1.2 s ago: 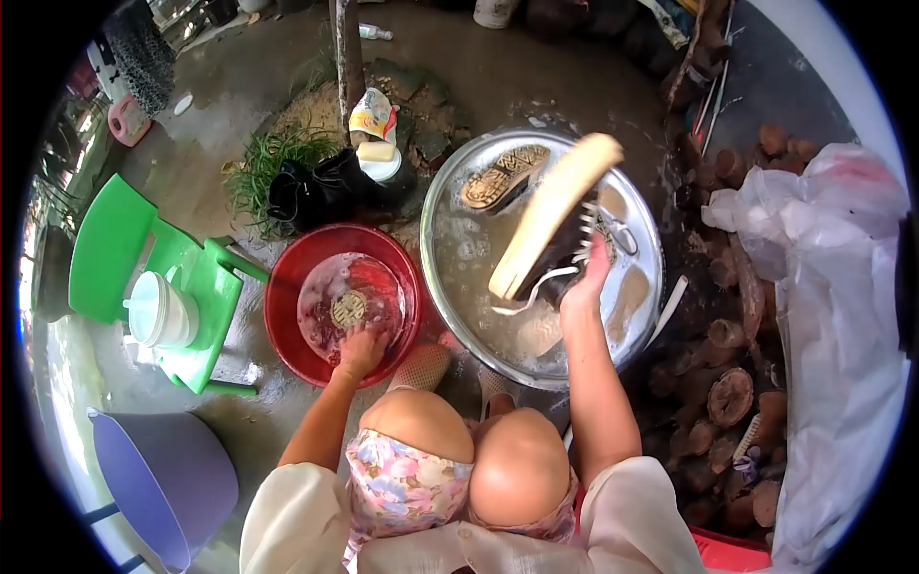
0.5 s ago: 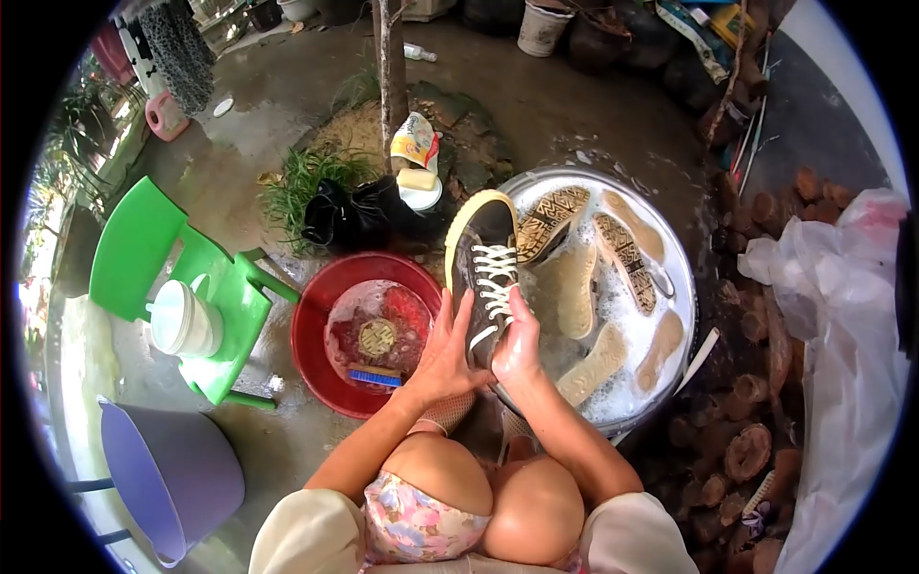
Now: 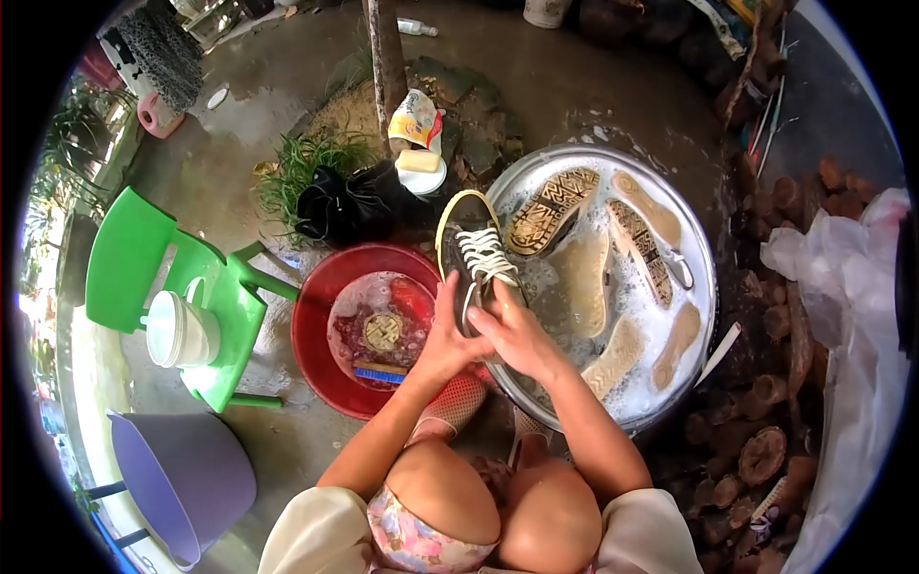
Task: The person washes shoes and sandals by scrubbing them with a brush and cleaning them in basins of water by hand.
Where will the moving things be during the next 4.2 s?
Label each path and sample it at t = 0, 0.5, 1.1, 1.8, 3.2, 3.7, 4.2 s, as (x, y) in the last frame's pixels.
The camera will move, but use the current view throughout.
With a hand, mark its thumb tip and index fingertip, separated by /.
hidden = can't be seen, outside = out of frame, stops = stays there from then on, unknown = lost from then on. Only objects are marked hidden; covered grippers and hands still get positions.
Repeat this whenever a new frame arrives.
black sneaker with white laces and yellow sole: (477, 265) (482, 265) (487, 258) (483, 256) (493, 243) (486, 245) (478, 240)
left hand: (509, 348)/(461, 275) (474, 309)/(458, 282) (475, 289)/(467, 274) (465, 295)/(454, 280) (491, 267)/(472, 275) (481, 290)/(469, 291) (479, 282)/(466, 291)
right hand: (476, 304)/(476, 282) (513, 276)/(522, 265) (519, 273)/(526, 262) (486, 264)/(484, 260) (484, 286)/(490, 281) (480, 292)/(482, 282) (473, 286)/(491, 274)

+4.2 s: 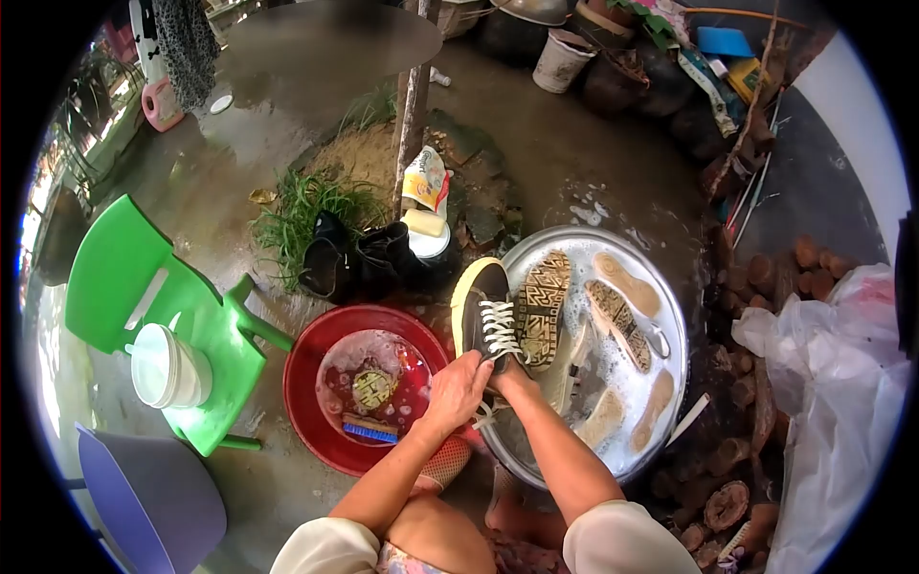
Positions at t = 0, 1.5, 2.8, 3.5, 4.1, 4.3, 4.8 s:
black sneaker with white laces and yellow sole: (485, 319) (493, 339) (546, 300) (539, 313) (519, 316) (528, 317) (515, 335)
shoe with black zigzag-patterned sole: (619, 324) (619, 324) (619, 324) (619, 324) (578, 324) (569, 330) (569, 330)
left hand: (491, 365)/(476, 370) (486, 336)/(468, 323) (551, 340)/(559, 285) (518, 369)/(534, 323) (515, 375)/(514, 334) (518, 379)/(531, 330) (514, 385)/(518, 340)
right hand: (474, 360)/(488, 347) (481, 356)/(476, 330) (558, 390)/(549, 378) (627, 372)/(644, 354) (632, 365)/(641, 347) (640, 359)/(645, 349) (672, 306)/(672, 315)

